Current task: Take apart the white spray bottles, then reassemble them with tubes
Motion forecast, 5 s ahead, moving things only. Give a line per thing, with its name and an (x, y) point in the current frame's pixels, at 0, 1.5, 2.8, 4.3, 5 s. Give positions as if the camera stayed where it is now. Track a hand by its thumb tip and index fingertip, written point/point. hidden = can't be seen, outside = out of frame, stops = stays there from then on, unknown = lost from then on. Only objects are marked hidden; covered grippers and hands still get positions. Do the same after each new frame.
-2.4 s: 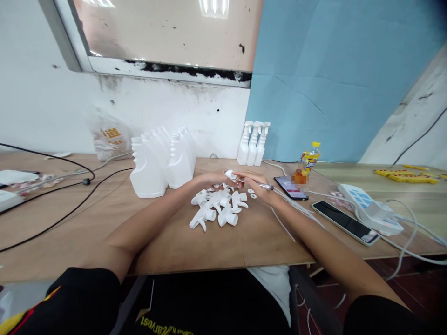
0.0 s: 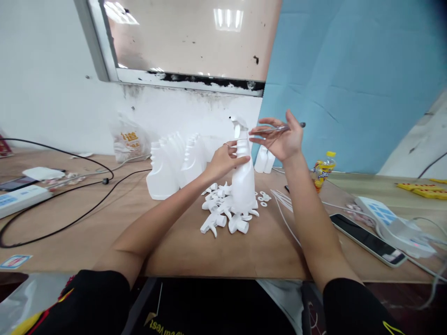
white plastic bottle: (243, 181) (227, 172) (192, 176) stops
white trigger spray head: (239, 125) (252, 117) (303, 157) (289, 164) (250, 176)
thin metal pick tool: (281, 128) (269, 128) hidden hidden (279, 179)
left hand: (250, 157)/(240, 141) (238, 152)/(239, 143) (190, 162)/(192, 153) (241, 178)/(234, 180) (252, 173)/(252, 180)
right hand: (287, 105)/(262, 121) (244, 131)/(250, 133) (299, 159)/(295, 159) (288, 169)/(289, 176) (274, 174)/(261, 174)

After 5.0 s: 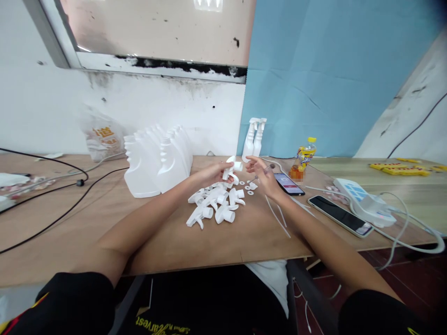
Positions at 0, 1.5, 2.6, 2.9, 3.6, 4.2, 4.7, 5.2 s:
white plastic bottle: (248, 147) (248, 147) (248, 147) (248, 147) (248, 147) (246, 149) (237, 164) (229, 175)
white trigger spray head: (233, 167) (228, 169) (235, 171) (244, 165) (229, 181) (229, 181) hidden hidden
white trigger spray head: (254, 124) (254, 124) (254, 124) (254, 124) (254, 124) (253, 125) (208, 107) (228, 101)
thin metal pick tool: (261, 167) (259, 173) (268, 171) (276, 169) (268, 168) (266, 132) (280, 109) (254, 116)
left hand: (236, 164)/(236, 170) (232, 163)/(228, 171) (242, 169)/(240, 173) (250, 172)/(246, 162) (221, 185)/(221, 179) (212, 186)/(217, 183) (238, 134)/(235, 131) (240, 143)/(239, 135)
right hand: (256, 163)/(245, 164) (251, 168)/(243, 170) (259, 166)/(248, 172) (271, 162)/(264, 171) (270, 160)/(263, 167) (267, 127)/(262, 127) (278, 82)/(253, 102) (231, 111)/(241, 127)

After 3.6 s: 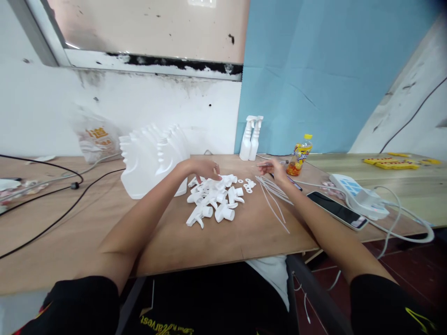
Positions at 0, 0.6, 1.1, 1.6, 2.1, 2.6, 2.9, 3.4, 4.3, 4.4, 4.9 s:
white plastic bottle: (245, 147) (244, 148) (238, 163) (229, 175) (228, 169) (221, 168) (219, 168) (181, 174) (130, 182) stops
white trigger spray head: (250, 121) (250, 123) (206, 106) (226, 99) (224, 107) (226, 109) (227, 104) (307, 88) (268, 154) (269, 153) (228, 160)
thin metal pick tool: (265, 166) (263, 130) (277, 107) (251, 114) (248, 120) (250, 119) (252, 117) (267, 138) (280, 157) (279, 157) (245, 163)
thin white dip tube: hidden hidden hidden hidden hidden hidden hidden (272, 157) (276, 189) (272, 190) hidden
left hand: (220, 184)/(219, 178) (211, 186)/(216, 182) (236, 133)/(233, 130) (239, 142)/(237, 134) (230, 144)/(229, 137) (226, 145)/(227, 136) (225, 143)/(228, 134) unknown
right hand: (267, 158)/(260, 165) (264, 125)/(259, 125) (275, 80)/(250, 100) (228, 110)/(239, 125) (228, 115)/(233, 127) (226, 118)/(234, 127) (231, 115)/(231, 119) (296, 102)/(286, 104) (267, 156)/(270, 158) (270, 157)/(269, 158) (232, 162)/(229, 162)

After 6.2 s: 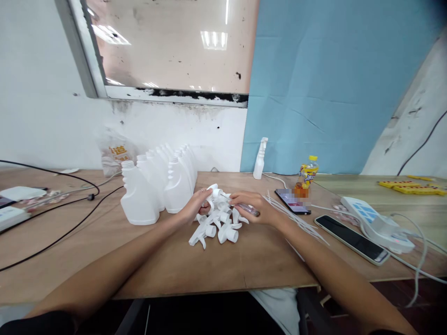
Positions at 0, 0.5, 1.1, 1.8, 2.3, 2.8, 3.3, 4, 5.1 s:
white plastic bottle: (258, 166) (258, 166) (258, 166) (258, 166) (258, 166) (258, 166) (258, 166) (258, 166) (227, 193)
white trigger spray head: (263, 143) (263, 143) (263, 143) (263, 143) (263, 143) (263, 143) (263, 143) (263, 143) (187, 135)
thin metal pick tool: (246, 207) (247, 210) (248, 205) (243, 214) (245, 208) (266, 192) hidden hidden (270, 140)
left hand: (216, 189)/(209, 197) (221, 196)/(215, 199) (217, 193)/(207, 202) (218, 192)/(208, 202) (218, 191)/(213, 201) (221, 201)/(218, 203) (221, 204)/(220, 198) (219, 198)/(219, 197) (228, 177)/(227, 170)
right hand: (238, 208)/(230, 206) (236, 210)/(233, 218) (237, 204)/(232, 212) (235, 212)/(226, 211) (236, 205)/(224, 195) (259, 191)/(254, 196) unknown

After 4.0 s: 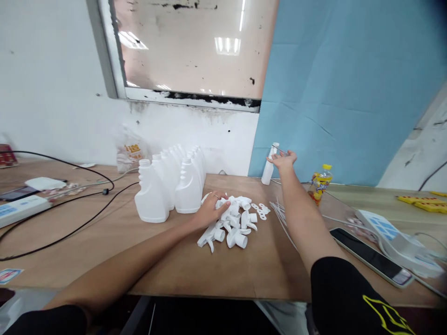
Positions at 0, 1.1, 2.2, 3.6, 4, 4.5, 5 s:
white plastic bottle: (267, 171) (240, 197) (243, 203) (193, 200) (192, 195) stops
white trigger spray head: (275, 149) (202, 137) (244, 139) (279, 186) (281, 183) (256, 179) (235, 182)
thin metal pick tool: hidden (289, 146) (263, 158) hidden hidden (275, 169) (270, 166)
left hand: (229, 202)/(229, 201) (243, 182)/(241, 174) (242, 183)/(245, 175) (189, 187)/(181, 161) (186, 188)/(192, 164) (250, 193)/(246, 173) (253, 189)/(239, 190)
right hand: (288, 151)/(282, 150) (266, 135)/(264, 140) (244, 149)/(249, 154) (282, 187)/(287, 192) (286, 184)/(285, 188) (257, 176)/(274, 185) (262, 155)/(259, 172)

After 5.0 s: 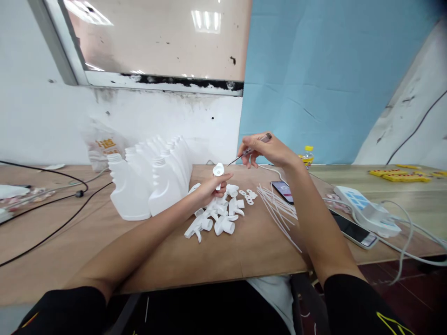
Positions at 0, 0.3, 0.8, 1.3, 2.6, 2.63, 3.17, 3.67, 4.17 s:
white trigger spray head: (219, 171) (220, 172) (219, 171) (220, 169) (218, 165) (219, 165) (219, 167) (230, 190) (232, 192)
thin metal pick tool: (249, 151) (245, 156) (235, 162) (244, 152) (248, 153) (248, 153) (259, 149) (257, 166) (279, 162)
left hand: (236, 176)/(223, 178) (237, 176)/(222, 177) (233, 176)/(221, 177) (234, 174)/(220, 175) (229, 173)/(225, 169) (229, 173)/(226, 169) (228, 174)/(221, 167) (235, 199)/(230, 190) (233, 209)/(233, 194)
right hand: (239, 139)/(239, 158) (231, 163)/(233, 169) (227, 168)/(238, 172) (230, 157)/(235, 162) (230, 158)/(226, 163) (230, 159)/(227, 164) (243, 160)/(246, 165) (248, 179)/(251, 181) (271, 171)/(272, 172)

